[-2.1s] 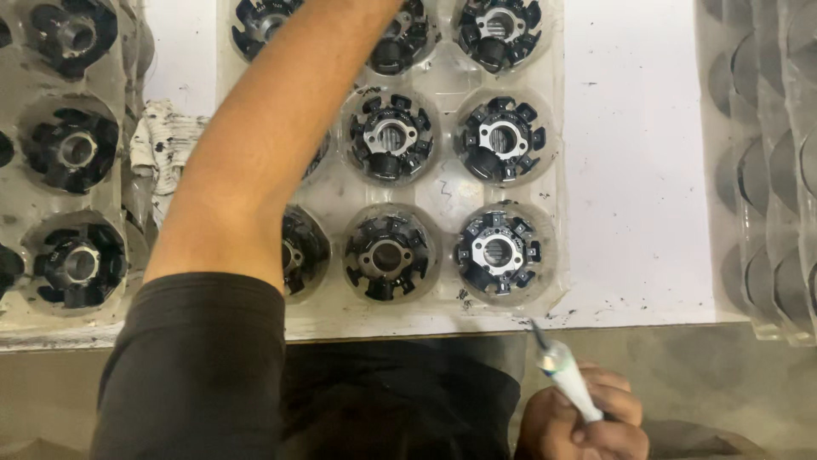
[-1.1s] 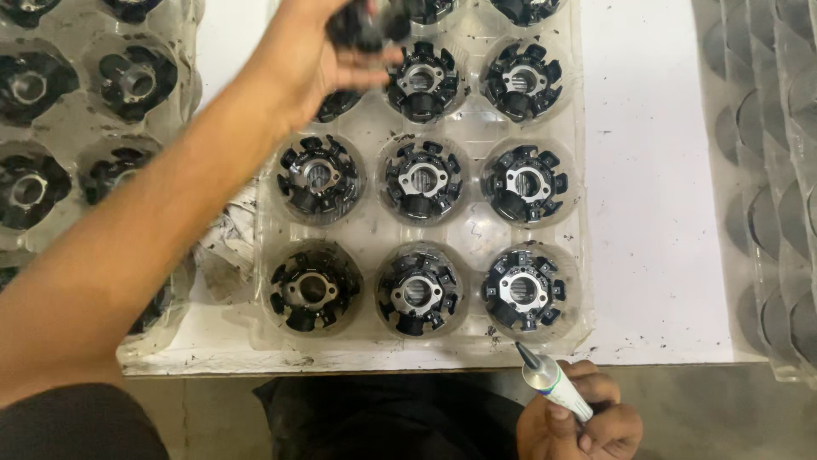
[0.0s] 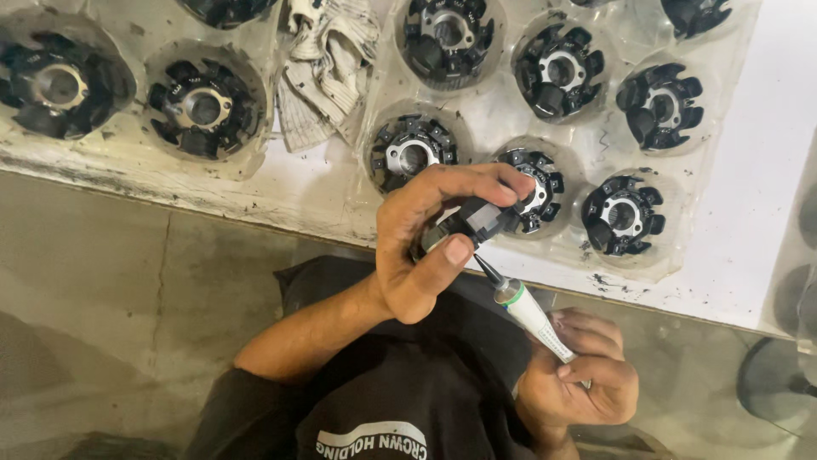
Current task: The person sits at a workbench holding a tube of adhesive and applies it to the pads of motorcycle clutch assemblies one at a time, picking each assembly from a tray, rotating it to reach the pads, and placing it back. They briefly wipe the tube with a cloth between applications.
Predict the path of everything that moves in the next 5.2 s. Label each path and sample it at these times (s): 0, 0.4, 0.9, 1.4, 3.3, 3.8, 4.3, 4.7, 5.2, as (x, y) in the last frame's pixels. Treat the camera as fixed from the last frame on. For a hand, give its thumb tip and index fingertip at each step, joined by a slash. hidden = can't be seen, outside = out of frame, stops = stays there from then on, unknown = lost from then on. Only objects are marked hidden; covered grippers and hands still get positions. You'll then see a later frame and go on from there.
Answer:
white and blue adhesive tube: (531, 316) (527, 323) (530, 333) (537, 332) (566, 308) (531, 298) (536, 296) (515, 318) (471, 249)
stained white cloth: (324, 70) (324, 70) (324, 70) (324, 70) (324, 70) (324, 70) (324, 70) (332, 71) (363, 154)
black clutch assembly with metal hub: (465, 225) (463, 235) (470, 241) (479, 236) hidden hidden hidden hidden hidden
left hand: (465, 241)/(494, 201) (474, 252)/(503, 211) (478, 252)/(504, 220) (477, 241)/(502, 213) unknown
right hand: (535, 315)/(572, 359) (547, 321)/(558, 372) (549, 331)/(562, 388) (552, 335)/(568, 388) (574, 318)/(601, 359) (540, 307)/(569, 342) (545, 307)/(571, 340) (525, 331)/(555, 366) (480, 266)/(512, 304)

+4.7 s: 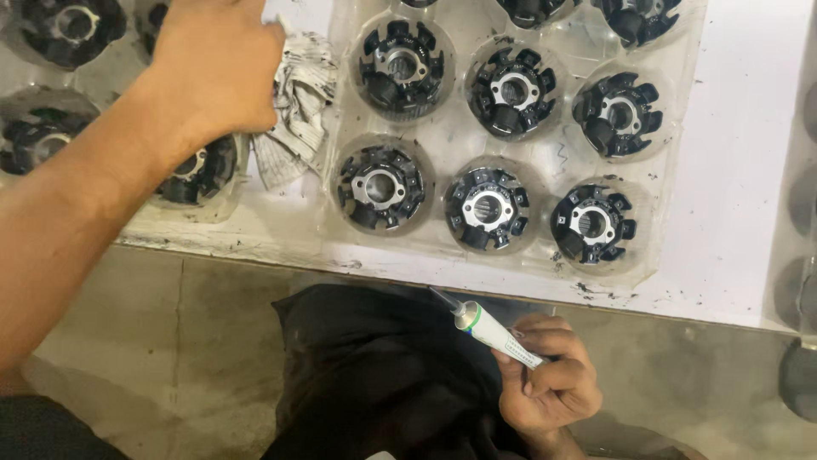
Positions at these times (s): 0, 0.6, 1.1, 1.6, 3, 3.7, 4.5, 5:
white and blue adhesive tube: (492, 332) (439, 267) (383, 262) (356, 285) (349, 308) (384, 315) (377, 331) (380, 334)
stained white cloth: (294, 109) (323, 169) (334, 208) (311, 237) (304, 264) (333, 273) (337, 264) (345, 270)
left hand: (261, 100)/(268, 42) (309, 203)/(290, 175) (322, 262)/(319, 210) (276, 271)/(278, 258) (269, 301)/(273, 278) (304, 307)/(322, 300) (310, 281)/(336, 272) (318, 293)/(349, 279)
right hand: (502, 345)/(535, 379) (449, 284)/(483, 319) (397, 278)/(436, 293) (410, 310)/(438, 259) (421, 314)/(445, 296) (417, 337)/(409, 310) (403, 355)/(388, 355) (387, 361)/(385, 348)

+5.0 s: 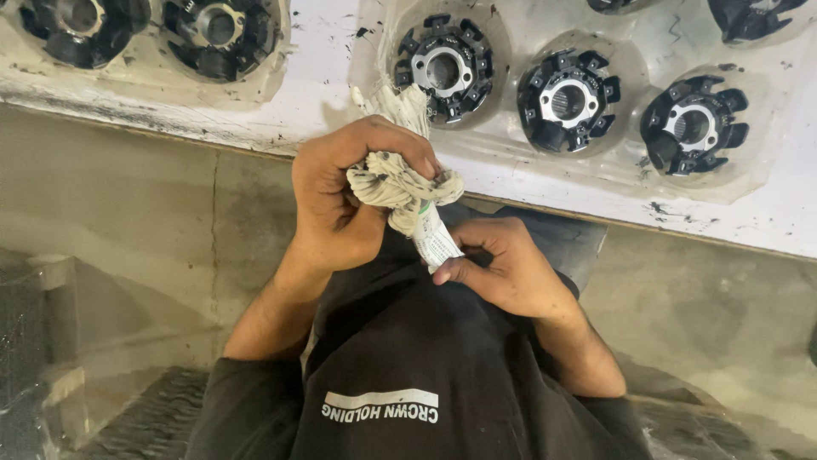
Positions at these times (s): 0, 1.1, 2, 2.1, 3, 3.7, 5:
white and blue adhesive tube: (435, 238) (422, 241) (413, 256) (410, 255) (399, 255) (393, 260) (418, 260)
stained white cloth: (400, 169) (385, 169) (405, 192) (399, 189) (390, 189) (385, 190) (405, 180)
left hand: (375, 185)/(414, 166) (363, 188)/(386, 178) (386, 204)/(391, 193) (382, 200)/(381, 191) (375, 207)/(368, 199) (364, 207)/(361, 199) (380, 158)/(385, 152)
right hand: (436, 270)/(434, 258) (437, 271)/(421, 270) (403, 290)/(395, 282) (405, 292)/(397, 276) (389, 287)/(388, 281) (408, 286)/(390, 289) (459, 307)/(444, 318)

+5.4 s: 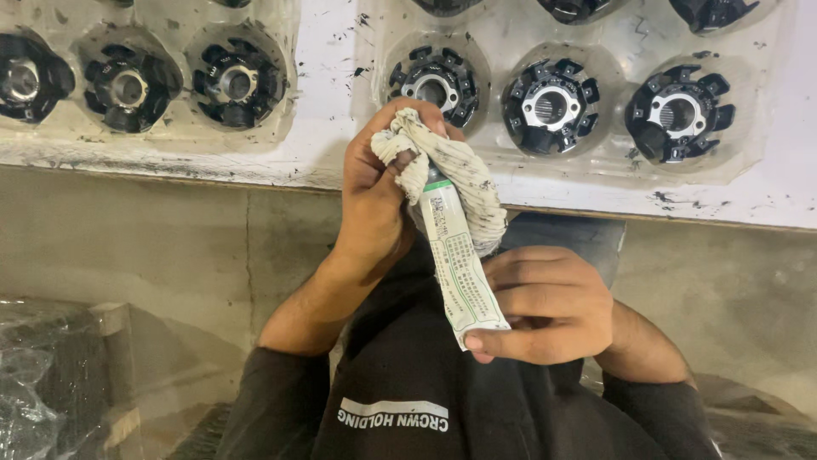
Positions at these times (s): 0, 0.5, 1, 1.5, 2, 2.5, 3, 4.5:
white and blue adhesive tube: (457, 256) (449, 232) (460, 239) (455, 276) (449, 289) (445, 256) (476, 258) (467, 215)
stained white cloth: (444, 172) (422, 158) (431, 178) (439, 197) (429, 209) (416, 183) (433, 182) (374, 204)
left hand: (423, 147)/(436, 126) (404, 132)/(425, 127) (405, 152)/(440, 145) (422, 169)/(435, 167) (422, 185)/(431, 188) (402, 158)/(418, 158) (410, 165)/(430, 161) (355, 209)/(359, 193)
right hand: (471, 353)/(469, 333) (465, 276)/(477, 286) (480, 275)/(505, 287) (479, 328)/(450, 348) (455, 359)/(440, 350) (436, 341)/(434, 299) (509, 354)/(508, 243) (486, 221)/(509, 212)

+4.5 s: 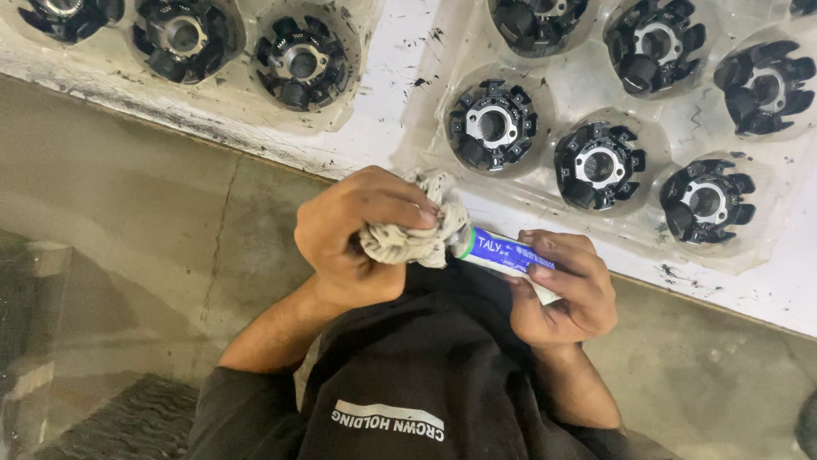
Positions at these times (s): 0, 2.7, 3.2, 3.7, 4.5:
white and blue adhesive tube: (506, 257) hidden outside outside (701, 315)
stained white cloth: (419, 225) (407, 65) stops

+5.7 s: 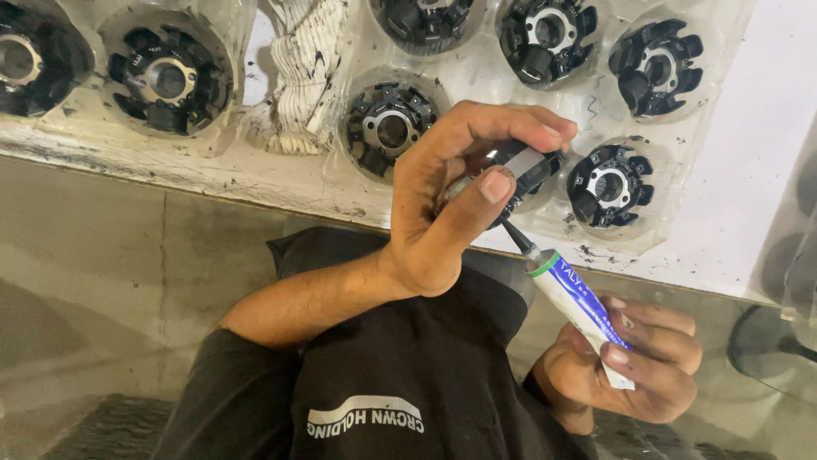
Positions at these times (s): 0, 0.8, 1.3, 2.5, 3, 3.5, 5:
white and blue adhesive tube: (574, 304) (606, 305) (589, 299) (669, 267) (656, 248) (680, 259) (564, 343)
black clutch assembly with metal hub: (504, 179) (488, 178) (488, 183) hidden hidden hidden hidden
left hand: (500, 181)/(530, 155) (430, 140)/(491, 134) (438, 139)/(497, 142) unknown
right hand: (577, 326)/(620, 347) (606, 335)/(651, 358) (592, 322)/(630, 353) (701, 295)/(703, 283) (684, 275)/(684, 264) (683, 290)/(696, 286) (575, 361)/(606, 390)

